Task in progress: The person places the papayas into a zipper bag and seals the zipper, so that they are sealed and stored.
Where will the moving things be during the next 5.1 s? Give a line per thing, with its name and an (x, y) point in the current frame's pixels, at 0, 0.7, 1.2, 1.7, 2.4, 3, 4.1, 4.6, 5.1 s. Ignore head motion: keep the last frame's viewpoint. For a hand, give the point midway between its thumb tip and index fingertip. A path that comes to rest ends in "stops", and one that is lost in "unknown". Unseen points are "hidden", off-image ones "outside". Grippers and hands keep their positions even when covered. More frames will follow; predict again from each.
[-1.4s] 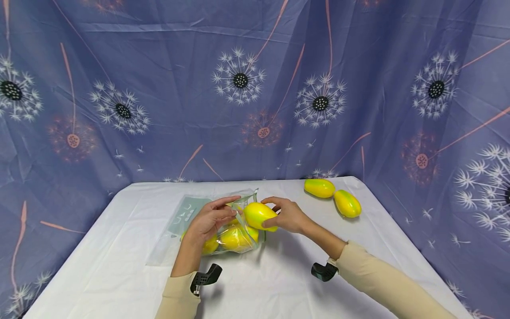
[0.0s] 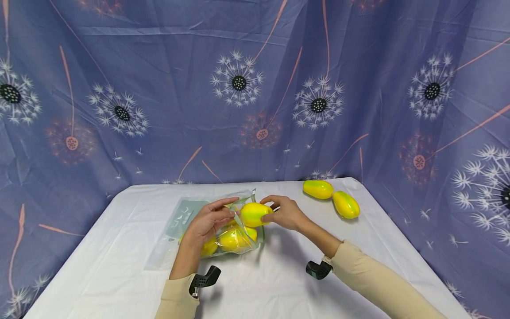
yellow papaya: (257, 214) (252, 215) (248, 217) (244, 217) stops
right hand: (260, 214) (256, 215) (253, 218) (251, 219) (249, 220) (275, 204) (337, 194) (348, 198) (351, 202)

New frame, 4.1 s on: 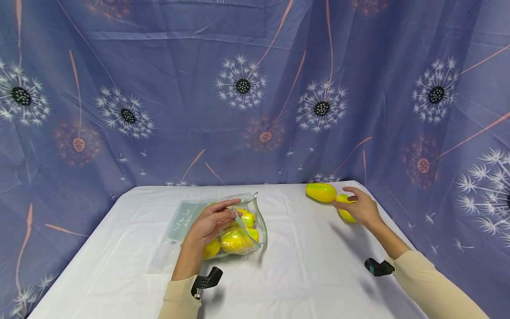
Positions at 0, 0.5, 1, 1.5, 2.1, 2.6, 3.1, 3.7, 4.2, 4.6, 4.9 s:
yellow papaya: (347, 209) (348, 208) (350, 208) (348, 207) (351, 203) (338, 193) (309, 195) (277, 209) (271, 216) stops
right hand: (340, 197) (351, 201) (354, 205) (354, 210) (356, 204) (342, 194) (316, 196) (284, 208) (277, 213) stops

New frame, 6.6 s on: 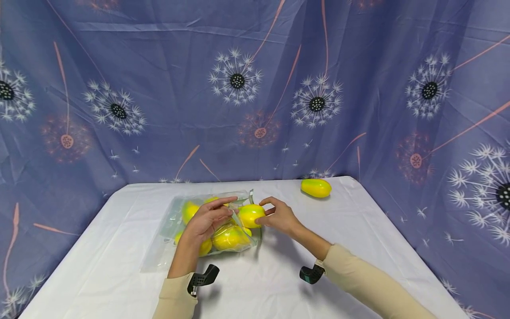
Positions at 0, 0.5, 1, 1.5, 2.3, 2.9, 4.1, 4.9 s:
yellow papaya: (250, 216) (246, 215) (242, 216) stops
right hand: (256, 215) (251, 214) (247, 213) (243, 216) (284, 183) (309, 171) (323, 184) (324, 188)

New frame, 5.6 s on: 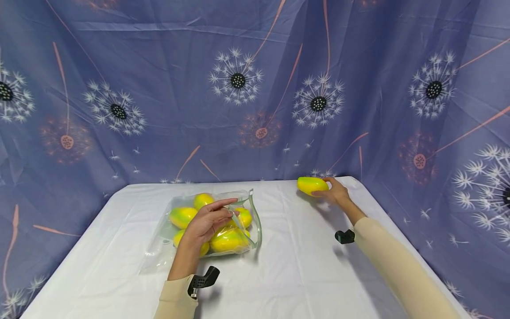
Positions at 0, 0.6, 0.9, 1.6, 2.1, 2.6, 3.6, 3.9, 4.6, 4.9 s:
yellow papaya: (313, 186) (291, 192) (283, 196) (273, 215) (269, 225) (267, 228) (254, 233) (249, 233) (241, 235) (238, 235)
yellow papaya: (229, 239) (229, 239) (229, 239) (229, 239) (229, 239) (229, 239) (217, 244) (214, 244) (208, 245) (204, 245)
yellow papaya: (197, 245) (197, 245) (197, 245) (197, 245) (197, 245) (197, 245) (174, 240) (172, 240) (167, 240) (165, 238)
right hand: (321, 186) (298, 193) (290, 196) (279, 215) (275, 226) (273, 228) (260, 230) (260, 230) (253, 233) (250, 234)

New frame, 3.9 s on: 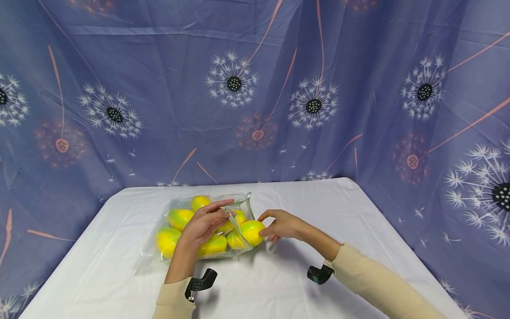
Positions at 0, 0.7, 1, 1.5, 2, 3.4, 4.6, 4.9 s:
yellow papaya: (246, 235) (238, 236) (236, 236) (233, 236) (231, 238) (228, 244) (231, 249) (231, 249)
yellow papaya: (211, 245) (206, 247) (203, 247) (198, 245) stops
left hand: (229, 209) (230, 208) (230, 208) (229, 208) (231, 209) (234, 212) (250, 223) (254, 230)
right hand: (257, 231) (250, 235) (247, 235) (245, 234) (245, 237) (245, 239) (265, 224) (266, 224)

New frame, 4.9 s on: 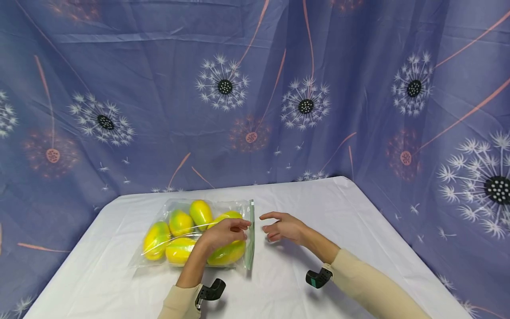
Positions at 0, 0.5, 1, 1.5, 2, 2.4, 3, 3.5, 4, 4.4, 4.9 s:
left hand: (249, 233) (255, 236) (249, 204) (250, 199) (248, 203) (248, 200) (248, 199) (248, 197) (247, 196) (244, 193) (240, 189)
right hand: (262, 226) (263, 224) (263, 219) (264, 214) (266, 212) (259, 205) (251, 201) (251, 200) (249, 199) (247, 200) (247, 212)

